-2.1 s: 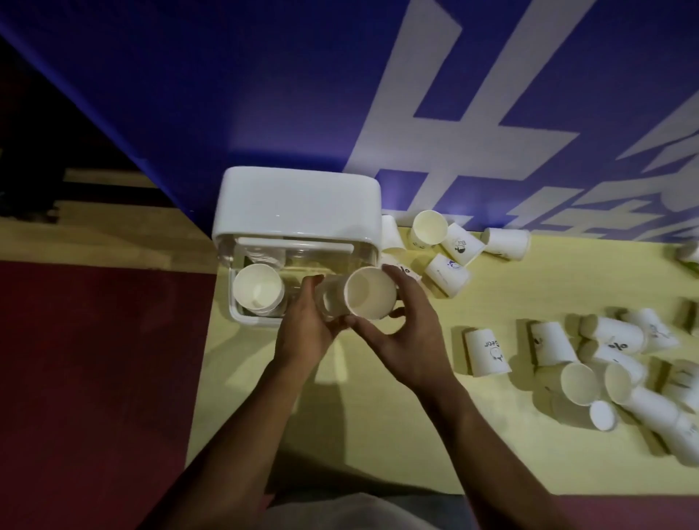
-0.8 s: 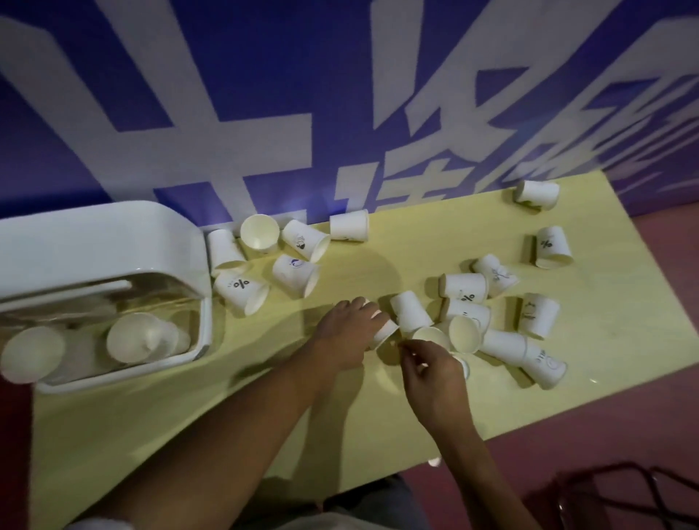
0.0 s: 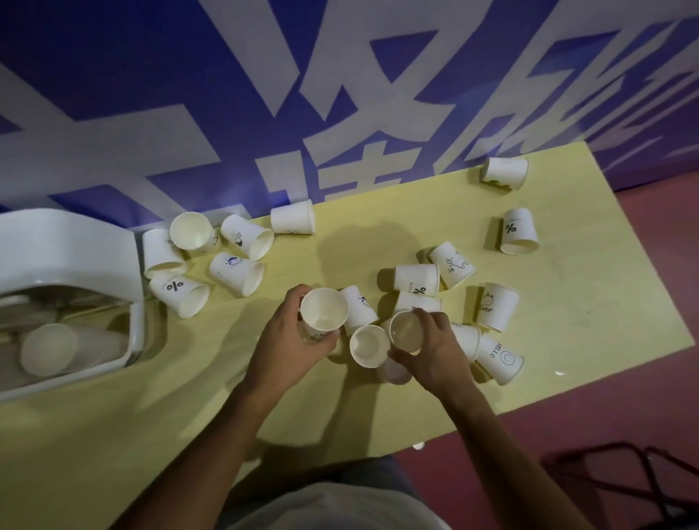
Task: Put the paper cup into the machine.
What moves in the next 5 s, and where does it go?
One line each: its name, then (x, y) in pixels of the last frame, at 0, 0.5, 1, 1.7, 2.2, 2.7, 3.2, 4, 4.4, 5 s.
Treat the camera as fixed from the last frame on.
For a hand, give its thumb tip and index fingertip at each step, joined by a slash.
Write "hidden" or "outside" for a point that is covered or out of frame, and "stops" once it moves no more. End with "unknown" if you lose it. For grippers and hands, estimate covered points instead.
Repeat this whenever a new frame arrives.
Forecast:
white paper cup with cartoon print: (323, 313) (197, 335) outside hidden hidden hidden hidden hidden hidden hidden
white paper cup with smiley print: (407, 331) (355, 305) (164, 345) (1, 353) (46, 350) (49, 349) (49, 349) (49, 349) hidden hidden
white paper cup: (192, 233) (192, 233) (192, 233) (192, 233) (192, 233) (192, 233) (198, 228) (155, 323) (2, 363) (35, 349)
white paper cup with small print: (293, 217) (293, 217) (293, 217) (293, 217) (293, 217) (293, 217) (293, 217) (298, 230) (177, 291) outside
left hand: (340, 333)/(317, 298) (237, 351)/(196, 311) (20, 371)/outside (59, 378)/(14, 332) (55, 388)/(21, 338) (143, 277)/(127, 241) (211, 240)/(181, 220) (183, 339)/(133, 310) (38, 381)/outside (49, 366)/(8, 326)
right hand: (388, 355)/(415, 314) (336, 325)/(370, 288) (135, 378)/(169, 322) outside (16, 377)/(36, 319) (196, 344)/(187, 335) (297, 278)/(303, 264) (303, 248)/(310, 217) (184, 296)/(218, 261) (40, 358)/(80, 318)

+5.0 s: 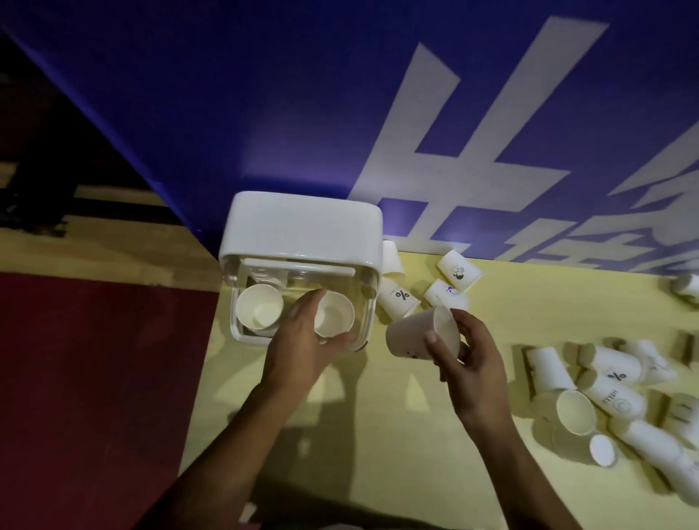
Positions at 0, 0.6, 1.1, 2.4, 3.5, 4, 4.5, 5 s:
white paper cup with small print: (424, 333) (328, 315) (332, 312) (408, 302) hidden hidden hidden hidden
white paper cup with blue logo: (446, 296) (446, 296) (446, 296) (502, 314) (333, 313) hidden hidden hidden
white paper cup with dark picture: (460, 270) (460, 270) (460, 270) (462, 273) (439, 336) (329, 316) (329, 315) (335, 295)
left hand: (352, 334)/(324, 289) (339, 355)/(306, 294) (329, 349)/(312, 304) (536, 325)/(500, 293) (354, 331)/(323, 290) (337, 364)/(305, 309) (336, 360)/(311, 310) (334, 339)/(325, 293)
right hand: (427, 333)/(446, 310) (312, 338)/(339, 291) (336, 333)/(354, 289) (468, 296)/(486, 272) (430, 355)/(466, 316) (308, 338)/(336, 291) (312, 344)/(352, 299) (325, 318)/(342, 283)

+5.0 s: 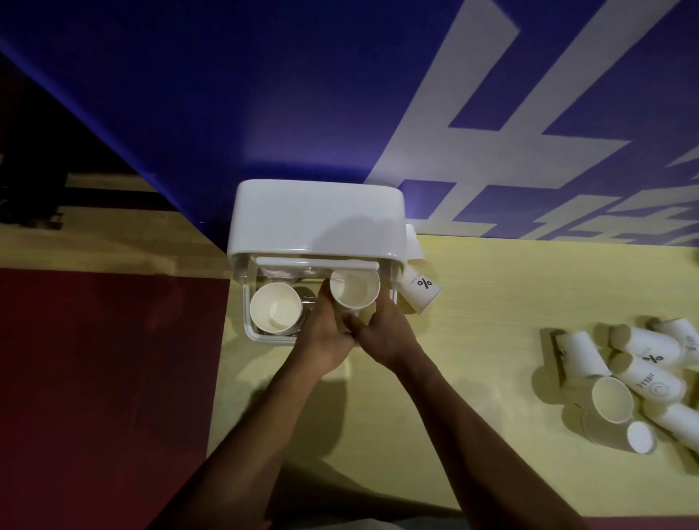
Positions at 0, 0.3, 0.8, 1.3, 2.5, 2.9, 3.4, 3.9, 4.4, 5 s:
white paper cup with dark picture: (354, 287) (353, 273) hidden hidden hidden hidden hidden hidden hidden hidden
white paper cup with percent sign: (419, 287) (419, 287) (419, 287) (425, 288) (556, 371) (542, 374) (548, 364) (486, 350) (450, 347) (369, 310)
plain white paper cup: (413, 244) (413, 244) (413, 244) (413, 244) hidden hidden (484, 265) (403, 340) (366, 301) hidden
left hand: (356, 336)/(344, 287) (348, 305)/(340, 279) (363, 332)/(351, 297) (446, 320)/(447, 279) (404, 263)/(423, 260) (414, 259)/(421, 256) (481, 286)/(489, 247) (423, 370)/(391, 313) (383, 321)/(350, 284) (371, 341)/(349, 297)
right hand: (346, 315)/(362, 275) (344, 291)/(356, 266) (396, 323)/(385, 310) (418, 310)/(437, 292) (554, 392)/(576, 366) (541, 393)/(563, 372) (547, 381)/(570, 358) (484, 374)/(512, 343) (441, 372)/(475, 336) (353, 335)/(378, 284)

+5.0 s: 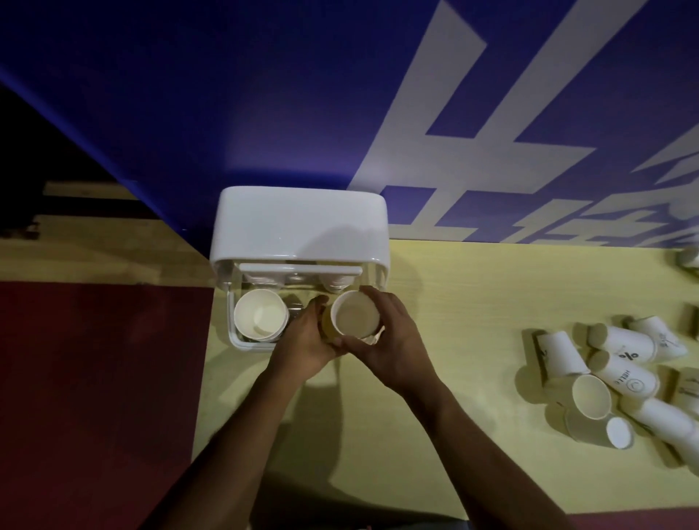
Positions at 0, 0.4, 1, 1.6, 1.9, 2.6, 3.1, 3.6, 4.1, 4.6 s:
white paper cup: (583, 394) (583, 394) (583, 394) (583, 400) (590, 396) (547, 402) (404, 357) (349, 317) hidden hidden
white paper cup with Seer print: (687, 391) (687, 391) (687, 391) (687, 391) (687, 391) outside (541, 321) (433, 324) (369, 317) (349, 322)
left hand: (356, 346)/(333, 302) (349, 345)/(334, 303) (389, 355)/(380, 327) (582, 416)/(610, 378) (605, 426)/(607, 379) (573, 443)/(562, 379) (429, 384)/(407, 329) (370, 339)/(345, 291) (370, 348)/(337, 287) (358, 353)/(342, 305)
right hand: (337, 340)/(362, 289) (334, 340)/(351, 295) (416, 355)/(408, 341) (683, 450)/(678, 448) outside outside (540, 335)/(564, 301) (424, 342)/(454, 303) (361, 344)/(388, 294) (343, 337)/(353, 297)

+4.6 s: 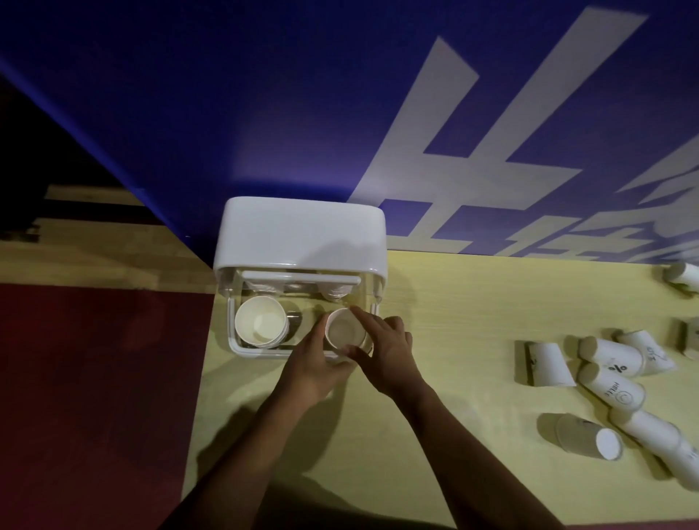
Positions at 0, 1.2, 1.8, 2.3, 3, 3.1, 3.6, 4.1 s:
white paper cup with blue mark: (550, 364) hidden (616, 338) (558, 332) (354, 330) (346, 327) (344, 326) hidden
white paper cup with line drawing: (647, 352) (647, 352) (649, 354) (684, 320) (455, 343) (451, 343) (412, 331) (357, 333)
left hand: (355, 360)/(340, 313) (566, 376)/(564, 368) (638, 365)/(612, 326) (580, 361)/(559, 314) (372, 352)/(343, 310) (361, 349)/(336, 304) (364, 343)/(341, 301) (355, 361)/(318, 303)
right hand: (341, 345)/(351, 306) (697, 405)/(689, 395) (647, 370)/(668, 362) (687, 334)/outside (454, 365)/(482, 323) (451, 365)/(478, 324) (407, 349)/(437, 309) (345, 358)/(370, 306)

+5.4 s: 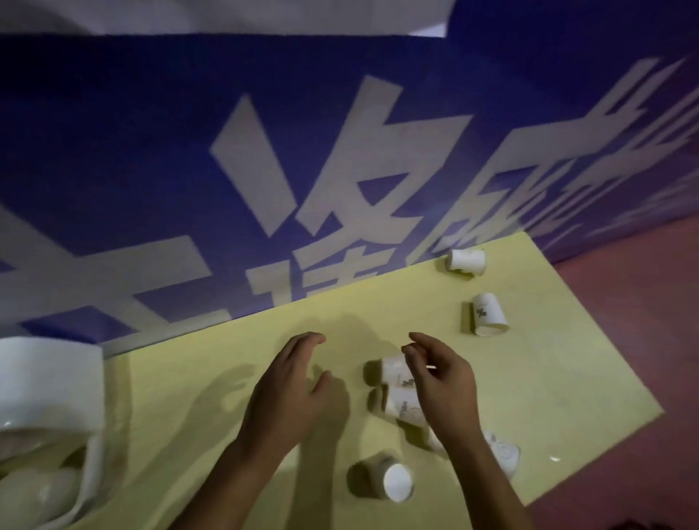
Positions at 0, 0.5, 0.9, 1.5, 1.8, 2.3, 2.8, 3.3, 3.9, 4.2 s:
white paper cup with green print: (466, 260) (466, 260) (470, 264) (442, 285) (317, 350) (29, 519) (56, 481) hidden hidden hidden
white paper cup with percent sign: (488, 314) (488, 314) (495, 321) (503, 336) (422, 334) (162, 455) (98, 473) (2, 497) (49, 484) (34, 491)
left hand: (328, 372)/(325, 336) (473, 290)/(471, 262) (481, 278)/(484, 246) (475, 294)/(452, 252) (355, 366)/(322, 321) outside (33, 524)/outside outside outside outside
right hand: (408, 352)/(405, 338) (487, 325)/(527, 325) (487, 321)/(512, 321) (505, 329)/(536, 315) (414, 343)/(441, 308) outside/(138, 440) outside/(58, 462) outside outside/(28, 460) outside/(15, 458)

